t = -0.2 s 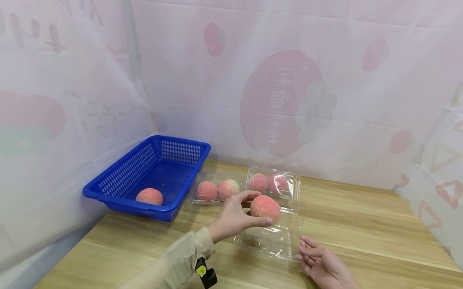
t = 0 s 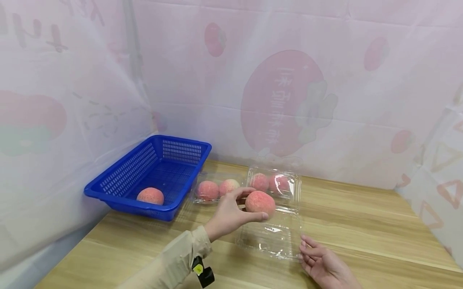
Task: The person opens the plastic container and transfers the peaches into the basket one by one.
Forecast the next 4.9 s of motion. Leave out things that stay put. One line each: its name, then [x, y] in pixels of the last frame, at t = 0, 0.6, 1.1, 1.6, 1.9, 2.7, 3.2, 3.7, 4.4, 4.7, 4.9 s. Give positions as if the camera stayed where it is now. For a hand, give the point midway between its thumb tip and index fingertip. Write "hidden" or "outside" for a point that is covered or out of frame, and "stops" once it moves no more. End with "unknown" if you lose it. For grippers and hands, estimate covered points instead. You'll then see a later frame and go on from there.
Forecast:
pink and yellow peach: [260, 206] [238, 198] [203, 188] [175, 180] [168, 180] [167, 188] stops
left hand: [256, 202] [234, 194] [196, 183] [168, 175] [164, 175] [163, 183] [165, 182] [169, 180] [184, 182] [192, 186] [200, 190]

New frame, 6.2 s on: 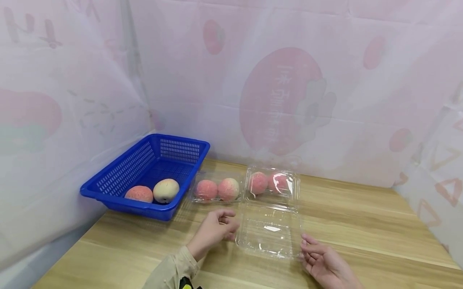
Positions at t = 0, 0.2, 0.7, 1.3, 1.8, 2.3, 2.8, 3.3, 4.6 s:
clear plastic clamshell container: [271, 220] [271, 220] [271, 221] [271, 221] [270, 220] [282, 211] [313, 199] [335, 199] [339, 207]
left hand: [231, 219] [233, 225] [234, 228] [235, 228] [235, 227] [249, 213] [281, 196] [303, 194] [282, 198]
right hand: [295, 238] [295, 238] [296, 238] [296, 238] [294, 238] [309, 229] [335, 212] [359, 209] [363, 196]

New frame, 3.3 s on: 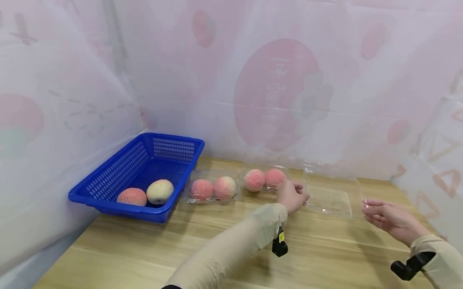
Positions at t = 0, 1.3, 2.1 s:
left hand: [300, 191] [279, 196] [237, 163]
right hand: [356, 205] [360, 191] [304, 184]

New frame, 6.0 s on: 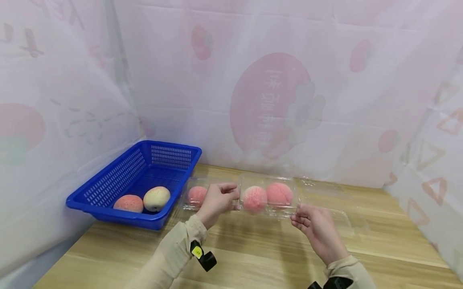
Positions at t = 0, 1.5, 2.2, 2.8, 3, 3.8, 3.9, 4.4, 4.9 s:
clear plastic clamshell container: [268, 198] [266, 238] stops
pink and yellow peach: [255, 199] [250, 240] stops
pink peach: [279, 195] [277, 234] stops
left hand: [233, 189] [228, 227] [227, 229] [227, 226] [227, 226] [236, 213] [242, 219] [260, 244] [262, 244]
right hand: [290, 206] [292, 256] [290, 260] [288, 257] [288, 259] [292, 241] [289, 237] [281, 243] [280, 243]

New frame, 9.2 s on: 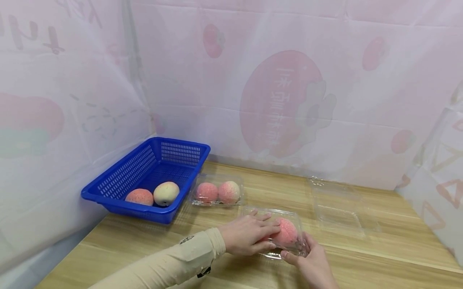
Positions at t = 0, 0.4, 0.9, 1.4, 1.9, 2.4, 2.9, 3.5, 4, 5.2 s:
clear plastic clamshell container: [273, 234] [273, 234] [272, 234] [272, 234] [272, 233] [272, 232] [272, 231] [272, 227] [273, 223] [275, 219]
left hand: [272, 237] [272, 235] [271, 232] [272, 232] [273, 225] [273, 223] [273, 216] [272, 206] [275, 200] [270, 174]

